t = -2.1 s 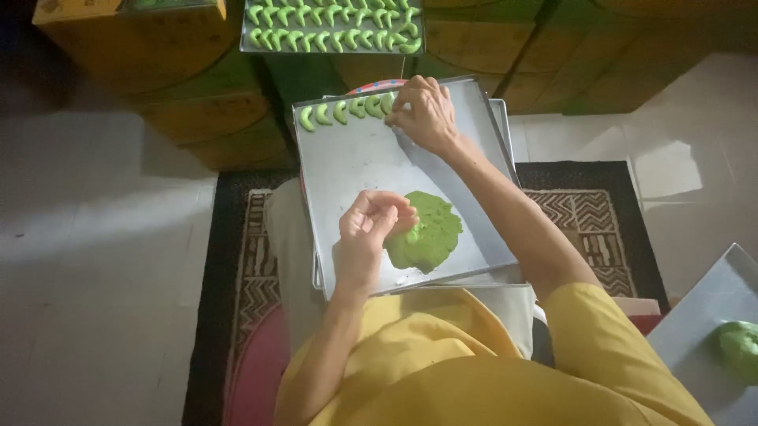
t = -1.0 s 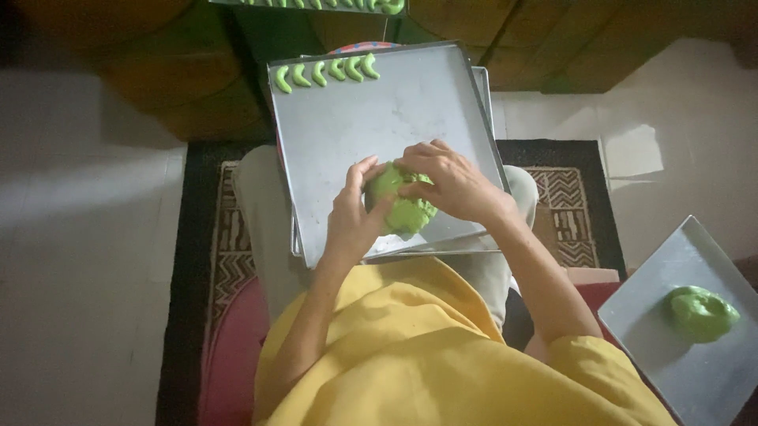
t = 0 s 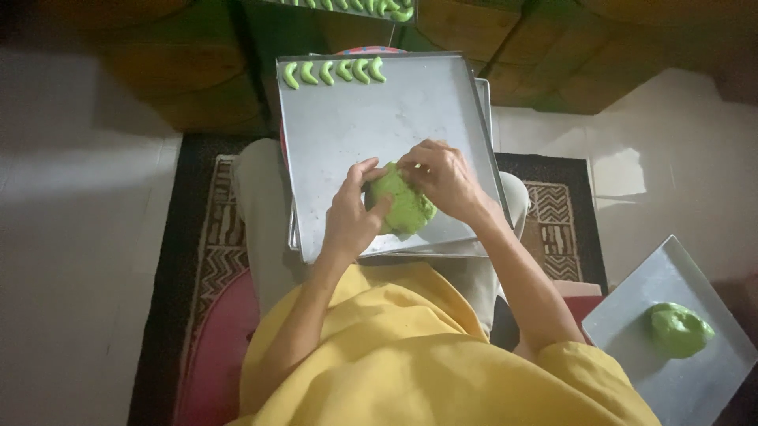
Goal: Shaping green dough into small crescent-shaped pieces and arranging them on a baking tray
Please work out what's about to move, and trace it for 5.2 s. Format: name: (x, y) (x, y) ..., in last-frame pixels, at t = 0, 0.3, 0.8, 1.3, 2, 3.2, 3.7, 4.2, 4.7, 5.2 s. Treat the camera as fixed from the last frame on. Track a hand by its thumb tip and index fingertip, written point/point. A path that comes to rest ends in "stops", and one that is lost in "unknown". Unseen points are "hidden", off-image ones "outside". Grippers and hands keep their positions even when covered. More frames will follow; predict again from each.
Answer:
green dough crescent: hidden (413, 171) (425, 158) (407, 163) (385, 189) hidden hidden hidden (392, 190) (404, 174)
left hand: (387, 200)/(377, 161) (389, 198)/(382, 162) (399, 182)/(400, 147) (415, 172)/(413, 144) (356, 132)/(397, 111) (363, 125)/(410, 104) (337, 115)/(391, 91) (349, 123)/(397, 101) (353, 126)/(403, 107) (367, 123)/(407, 108)
right hand: (404, 171)/(401, 165) (412, 175)/(403, 164) (426, 156)/(421, 140) (420, 162)/(419, 149) (386, 194)/(376, 169) (412, 240)/(377, 165) (424, 256)/(379, 190) (418, 257)/(377, 179) (435, 212)/(382, 159) (401, 178)/(401, 163)

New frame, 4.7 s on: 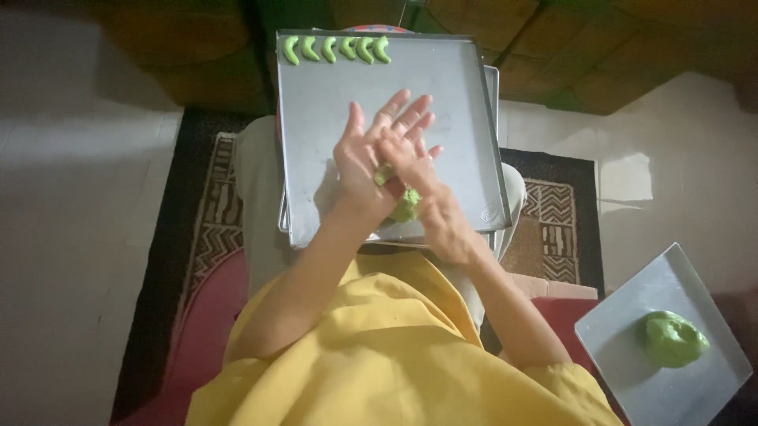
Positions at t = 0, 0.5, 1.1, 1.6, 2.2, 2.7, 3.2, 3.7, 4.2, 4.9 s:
green dough crescent: (384, 175) (398, 158) (412, 142) (410, 142) (415, 56) (398, 46) stops
left hand: (351, 106)/(406, 89) (365, 103)/(409, 91) (393, 133)/(416, 147) (394, 137)/(414, 142) (377, 142)/(387, 130) (377, 145)/(386, 135) (378, 148)/(386, 138) (409, 163)/(413, 147) stops
right hand: (428, 202)/(377, 142) (398, 164)/(398, 148) (415, 158)/(426, 119) (418, 154)/(431, 110) (422, 54)/(417, 42) (405, 43)/(399, 33) (425, 68)/(420, 56) (430, 185)/(429, 172) (446, 183)/(438, 176) (439, 184)/(437, 170)

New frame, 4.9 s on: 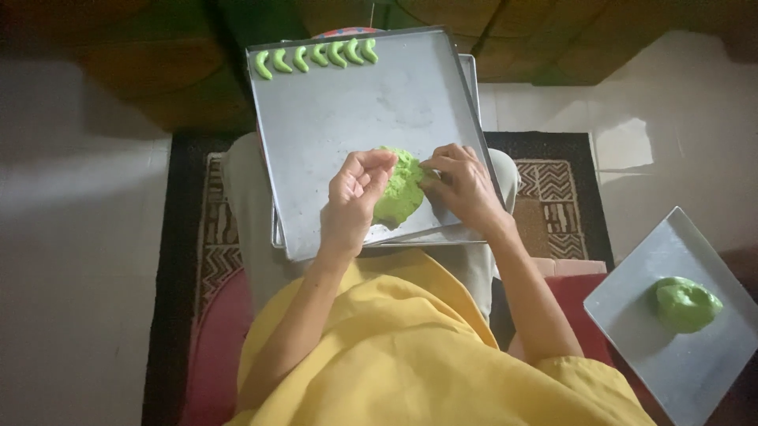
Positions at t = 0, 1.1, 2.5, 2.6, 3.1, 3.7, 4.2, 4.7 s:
green dough crescent: hidden (439, 166) (383, 161) hidden hidden hidden (355, 185) (357, 188)
left hand: (387, 173)/(391, 157) (389, 173)/(395, 151) (356, 143)/(405, 131) (322, 129)/(379, 108) (315, 117)/(372, 86) (308, 127)/(371, 92) (318, 133)/(367, 114) (326, 135)/(373, 117)
right hand: (425, 182)/(421, 169) (437, 167)/(435, 159) (393, 164)/(384, 147) (366, 194)/(359, 163) (368, 264)/(340, 189) (376, 248)/(362, 166) (426, 163)/(427, 132) (433, 168)/(432, 162)

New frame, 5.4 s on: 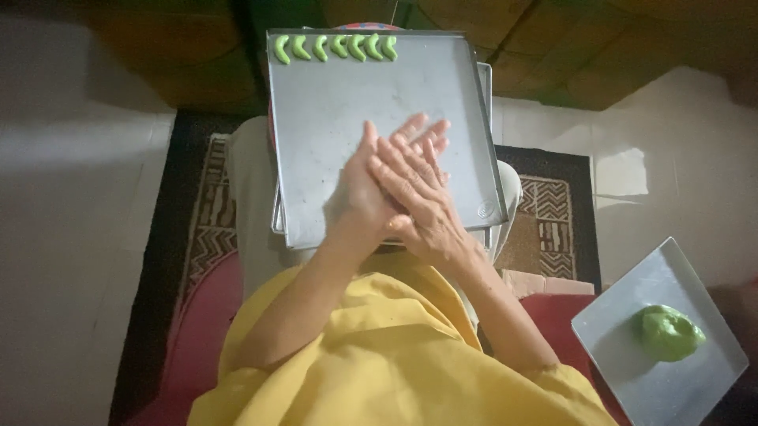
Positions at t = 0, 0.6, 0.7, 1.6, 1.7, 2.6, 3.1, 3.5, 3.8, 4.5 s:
green dough crescent: hidden hidden hidden hidden hidden (388, 173) (403, 153) (404, 142) (418, 85) (403, 40)
left hand: (362, 125)/(423, 111) (338, 115)/(392, 97) (354, 119)/(412, 104) (336, 115)/(392, 95) (360, 129)/(420, 115) (370, 118)/(408, 112) (384, 145)/(403, 156) (388, 135)/(402, 147) (374, 136)/(392, 126) (376, 143)/(391, 132)
right hand: (384, 231)/(367, 159) (388, 256)/(362, 193) (375, 256)/(357, 185) (395, 259)/(365, 186) (387, 249)/(363, 174) (392, 175)/(391, 157) (406, 165)/(414, 123) (406, 143)/(409, 125) (425, 87)/(429, 73) (411, 36)/(403, 21)

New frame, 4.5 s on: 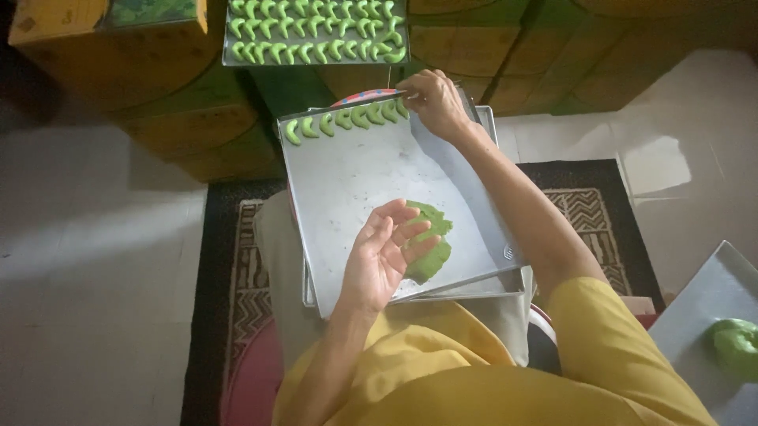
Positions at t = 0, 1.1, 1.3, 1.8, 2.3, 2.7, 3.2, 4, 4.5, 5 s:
small green dough piece: hidden hidden hidden hidden (437, 198) (439, 200) (426, 215) (423, 223) (414, 229) (403, 226)
left hand: (390, 217)/(403, 204) (409, 235)/(407, 199) (411, 232)/(405, 204) (409, 237)/(405, 210) (412, 233)/(407, 210) (437, 219)/(429, 186) (424, 208)/(424, 208) (423, 222)/(426, 224) (408, 222)/(412, 223) (397, 211)/(411, 212)
right hand: (409, 100)/(398, 88) (414, 219)/(412, 211) (417, 212)/(414, 207) (430, 201)/(420, 200) (440, 193)/(435, 185) (449, 194)/(438, 178) (420, 225)/(420, 202) (421, 227)/(419, 210) (455, 203)/(447, 206) (432, 233)/(431, 223)

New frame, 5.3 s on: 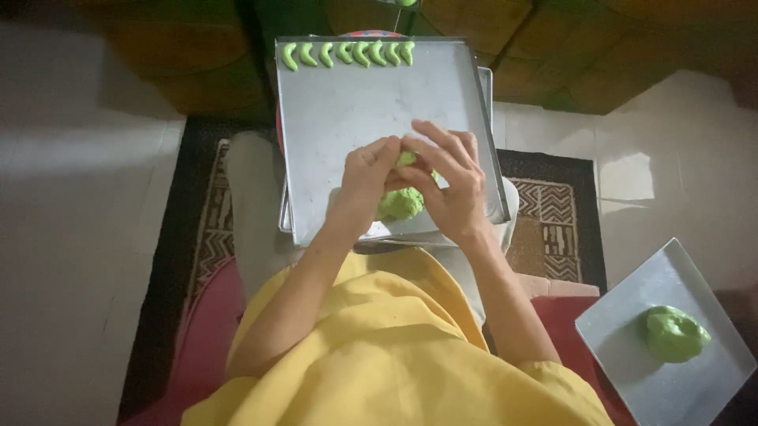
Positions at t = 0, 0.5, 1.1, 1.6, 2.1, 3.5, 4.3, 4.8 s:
small green dough piece: (405, 159) hidden hidden hidden hidden hidden (396, 201) (422, 175)
left hand: (396, 138)/(419, 146) (332, 106)/(381, 82) (362, 120)/(419, 102) (329, 108)/(390, 86) (333, 108)/(391, 88) (355, 121)/(416, 103) (382, 128)/(431, 115) (421, 163)/(426, 157)
right hand: (400, 167)/(405, 139) (369, 230)/(365, 169) (382, 222)/(375, 146) (399, 250)/(369, 183) (395, 256)/(373, 196) (398, 256)/(376, 176) (398, 203)/(399, 189) (414, 188)/(420, 161)

